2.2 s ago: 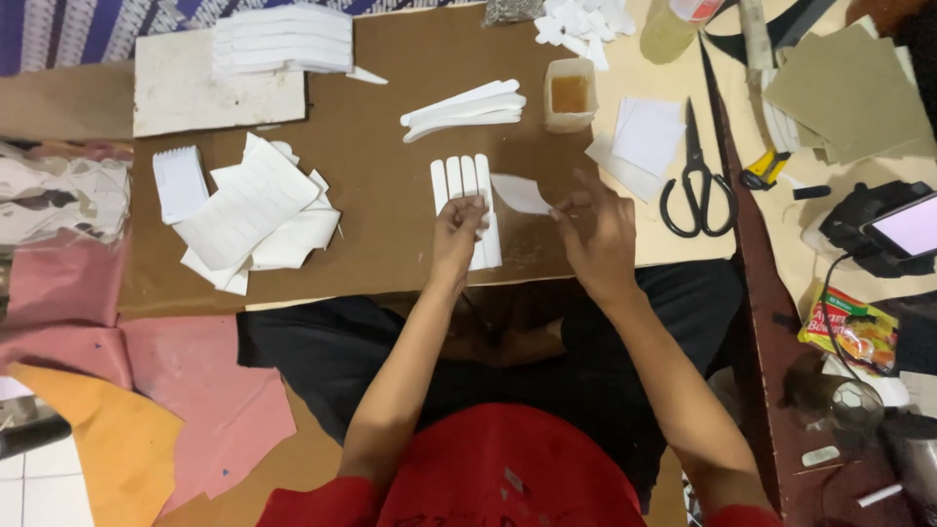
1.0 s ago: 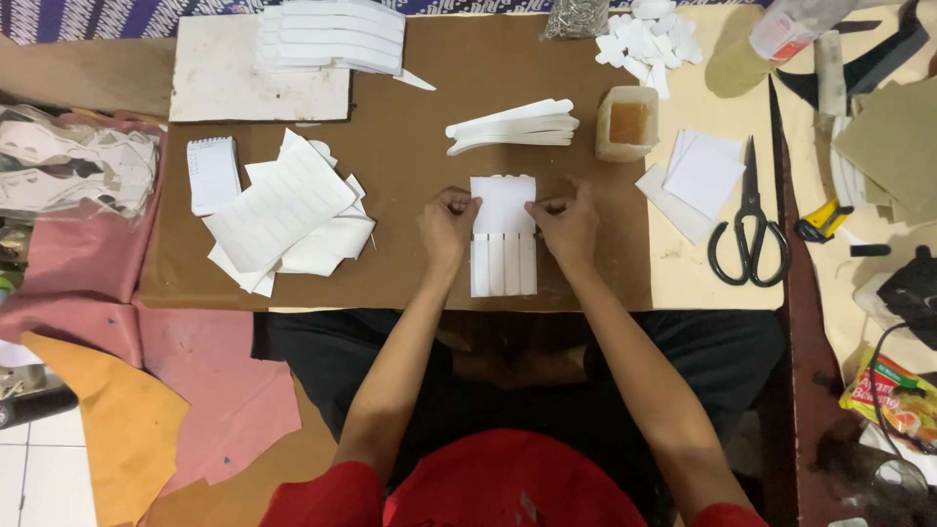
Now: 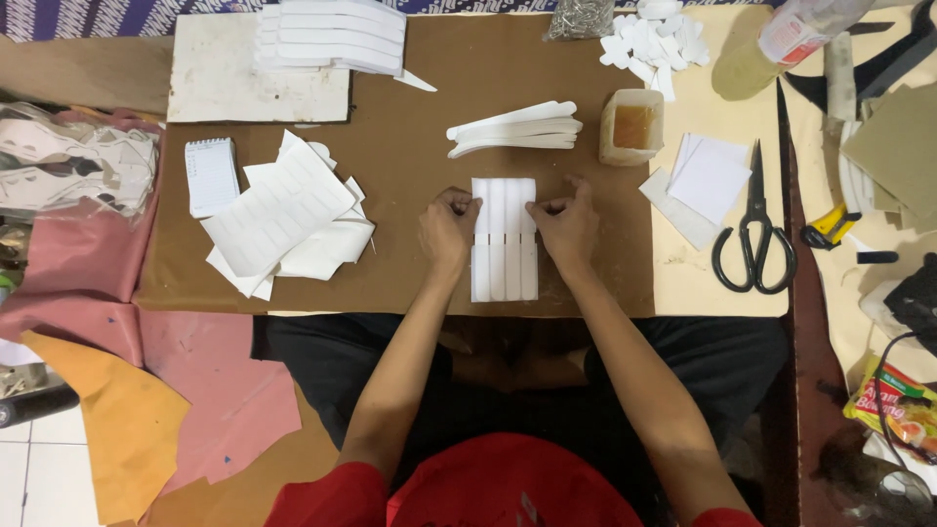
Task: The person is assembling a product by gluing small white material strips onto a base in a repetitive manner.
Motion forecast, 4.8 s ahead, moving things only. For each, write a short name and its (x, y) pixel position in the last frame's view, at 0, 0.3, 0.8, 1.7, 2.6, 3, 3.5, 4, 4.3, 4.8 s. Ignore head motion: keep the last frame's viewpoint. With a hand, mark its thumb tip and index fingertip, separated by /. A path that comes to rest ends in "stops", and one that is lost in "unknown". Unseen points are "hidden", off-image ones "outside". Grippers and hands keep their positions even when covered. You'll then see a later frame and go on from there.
left hand: (475, 205)/(471, 206) (475, 205)/(470, 206) (480, 204)/(473, 188) (497, 215)/(500, 180) (538, 219)/(539, 187) (536, 209)/(531, 176) (537, 212)/(532, 175) (520, 204)/(508, 169) (520, 204)/(504, 162) (520, 199)/(509, 182)
right hand: (534, 205)/(569, 182) (534, 206)/(569, 184) (535, 209)/(563, 188) (495, 209)/(515, 171) (555, 259)/(577, 220) (553, 263)/(578, 228) (557, 261)/(581, 229) (568, 254)/(595, 226) (576, 255)/(602, 226) (577, 249)/(602, 221)

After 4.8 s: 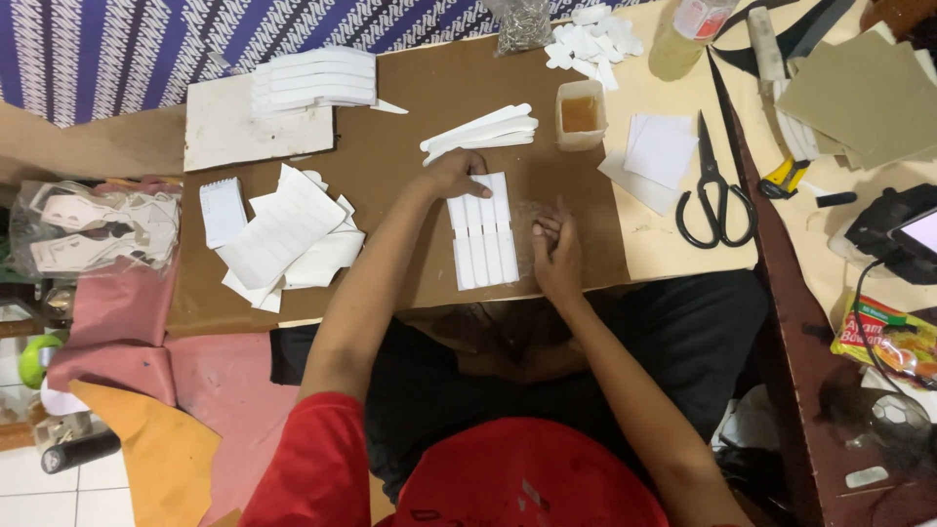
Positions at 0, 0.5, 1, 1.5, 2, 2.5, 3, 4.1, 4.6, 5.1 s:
panel of four white strips: (482, 231) (503, 199) (515, 241) (510, 249) (503, 251) (499, 248) (488, 246) (472, 248) (472, 248) (479, 244)
left hand: (488, 197)/(477, 185) (482, 189)/(478, 171) (471, 255)/(487, 230) (480, 239)/(474, 208) (532, 296)/(553, 298) (478, 260)/(474, 254) (446, 235)/(429, 204) (474, 244)/(464, 209) (458, 243)/(438, 213) (443, 247)/(437, 220)
right hand: (537, 228)/(558, 201) (529, 229)/(558, 200) (561, 261)/(548, 222) (522, 250)/(532, 203) (513, 244)/(519, 209) (520, 252)/(574, 218) (440, 236)/(449, 188) (463, 252)/(479, 199) (469, 257)/(489, 203) (506, 227)/(506, 186)

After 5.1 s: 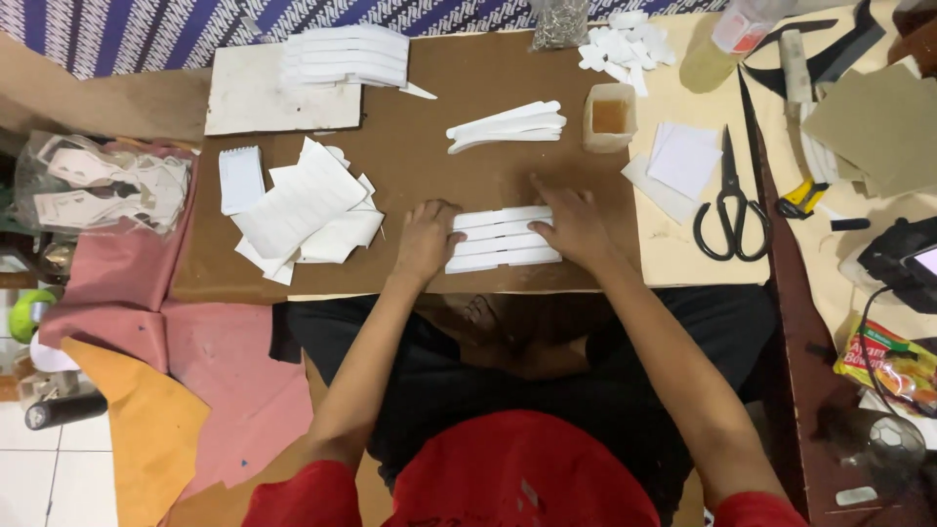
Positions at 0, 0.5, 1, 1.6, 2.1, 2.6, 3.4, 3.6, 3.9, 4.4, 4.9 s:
panel of four white strips: (502, 239) (501, 232) (508, 204) (508, 211) (425, 146) (343, 47) (325, 37) stops
white adhesive square: (684, 161) (684, 161) (684, 161) (684, 161) (684, 161) (684, 161) (684, 161) (684, 161) (684, 161) (684, 161) (670, 142)
left hand: (464, 240)/(460, 211) (478, 220)/(475, 204) (416, 202)/(454, 191) (446, 214)/(455, 192) (442, 161)/(435, 141) (358, 65)/(361, 76) (369, 74)/(364, 102) (447, 133)/(458, 157) (517, 219)/(530, 225) (488, 185)/(535, 172) (489, 201)/(501, 213)
right hand: (531, 224)/(534, 183) (527, 222)/(540, 179) (554, 202)/(569, 170) (551, 196)/(591, 177) (543, 202)/(585, 175) (544, 213)/(562, 200) (547, 224)/(562, 209) (555, 225)/(567, 211) (600, 216)/(627, 183) (522, 281)/(535, 237) (643, 190)/(701, 110)

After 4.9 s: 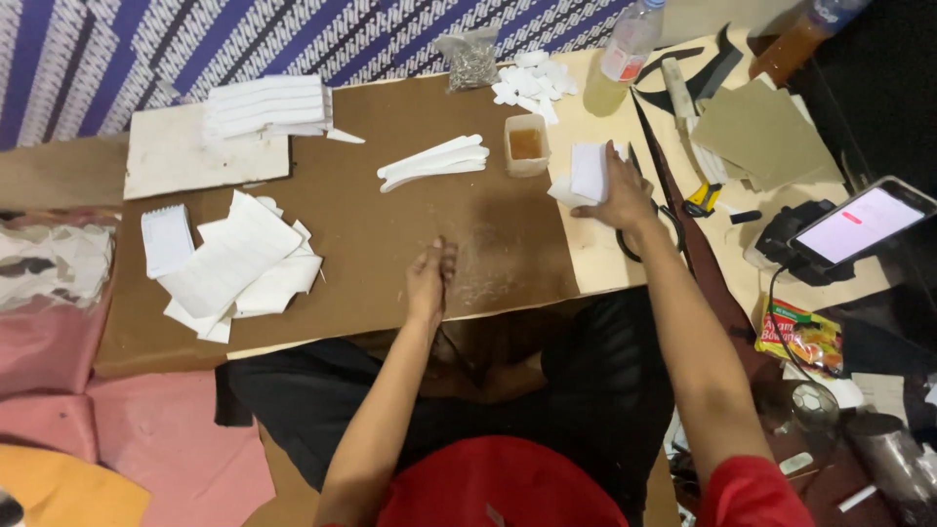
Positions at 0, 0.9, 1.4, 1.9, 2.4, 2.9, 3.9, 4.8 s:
white adhesive square: (589, 171) (527, 225) (508, 243) (500, 249) (501, 229) (488, 227) (496, 229) (502, 226)
small stack of white paper squares: (574, 190) (574, 190) (574, 190) (577, 168) (587, 175) (562, 206) (586, 176) (579, 178)
left hand: (439, 240)/(452, 250) (524, 243)/(523, 238) (498, 260)/(496, 254) (480, 267)/(479, 262) (482, 244)/(476, 239) (537, 205)/(536, 212) (496, 240)/(460, 207) (491, 241)/(491, 235)
right hand: (573, 214)/(608, 142) (531, 266)/(558, 234) (494, 280)/(521, 236) (564, 193)/(611, 132) (581, 173)/(639, 144) (575, 213)/(592, 185) (596, 177)/(644, 133) (501, 247)/(524, 209)

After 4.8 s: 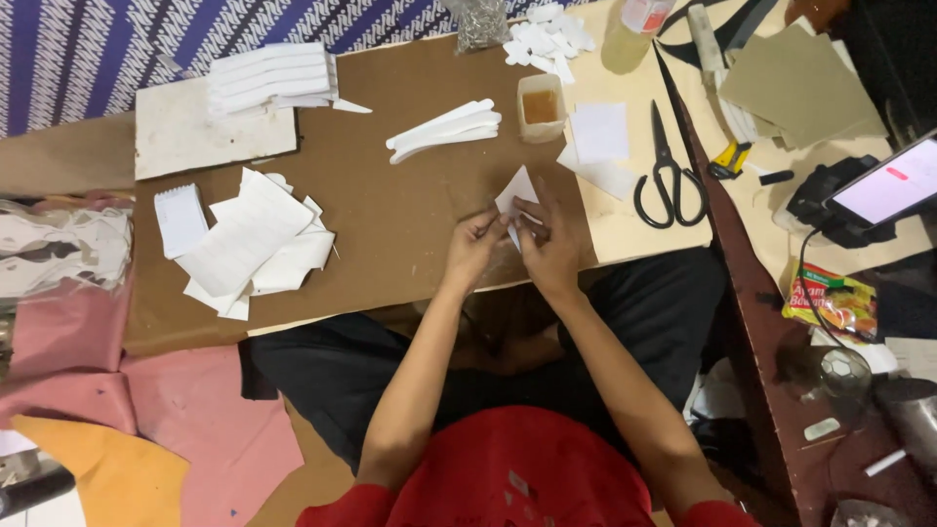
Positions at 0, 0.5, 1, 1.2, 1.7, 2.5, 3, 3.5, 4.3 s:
white adhesive square: (517, 201) (519, 202) (516, 211) (511, 212) (505, 220) (516, 231) (501, 252) (497, 276) (436, 222)
thin white backing paper: hidden hidden hidden hidden hidden (530, 242) (516, 259) (514, 283) (576, 213)
left hand: (505, 217)/(505, 211) (509, 226)/(511, 214) (504, 225)/(503, 228) (502, 225)/(508, 224) (503, 226)/(509, 237) (485, 219)/(486, 235) (496, 233)/(504, 236) (496, 242)/(507, 253) (408, 216)/(409, 200)
right hand: (515, 221)/(539, 180) (515, 220)/(546, 187) (515, 227)/(532, 193) (518, 225)/(541, 200) (515, 230)/(551, 200) (546, 192)/(542, 192) (511, 232)/(523, 186) (484, 259)/(498, 173) (595, 191)/(617, 154)

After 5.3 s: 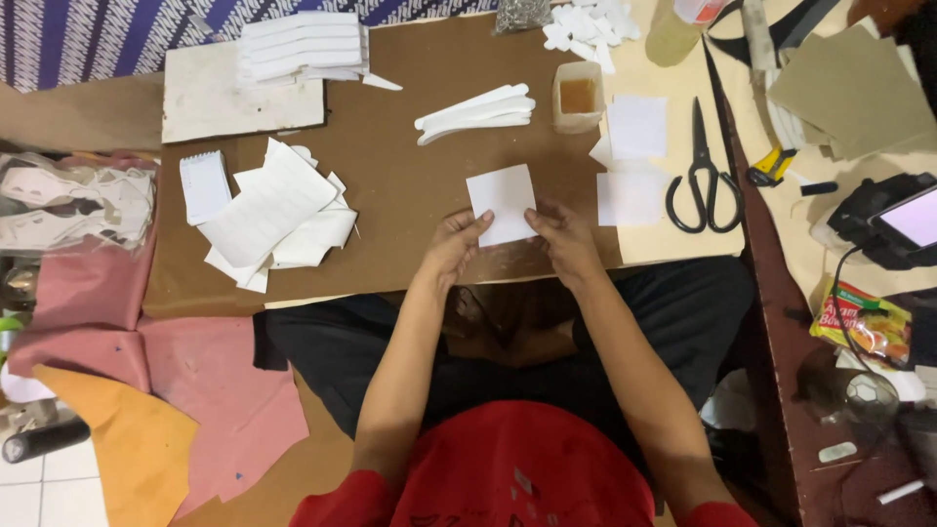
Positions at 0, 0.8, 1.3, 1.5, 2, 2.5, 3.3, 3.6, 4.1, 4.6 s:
left hand: (486, 217)/(487, 221) (497, 237)/(461, 197) (502, 245)/(480, 179) (501, 249)/(479, 188) (514, 225)/(501, 178) (523, 239)/(501, 188) (509, 224)/(495, 186) stops
right hand: (525, 210)/(538, 199) (561, 139)/(587, 100) (556, 106)/(580, 111) (575, 87)/(584, 92) (582, 104)/(590, 105) (581, 116)/(599, 138) (526, 203)/(512, 181) (529, 201)/(516, 178) (530, 201)/(522, 182) (540, 205)/(519, 193)

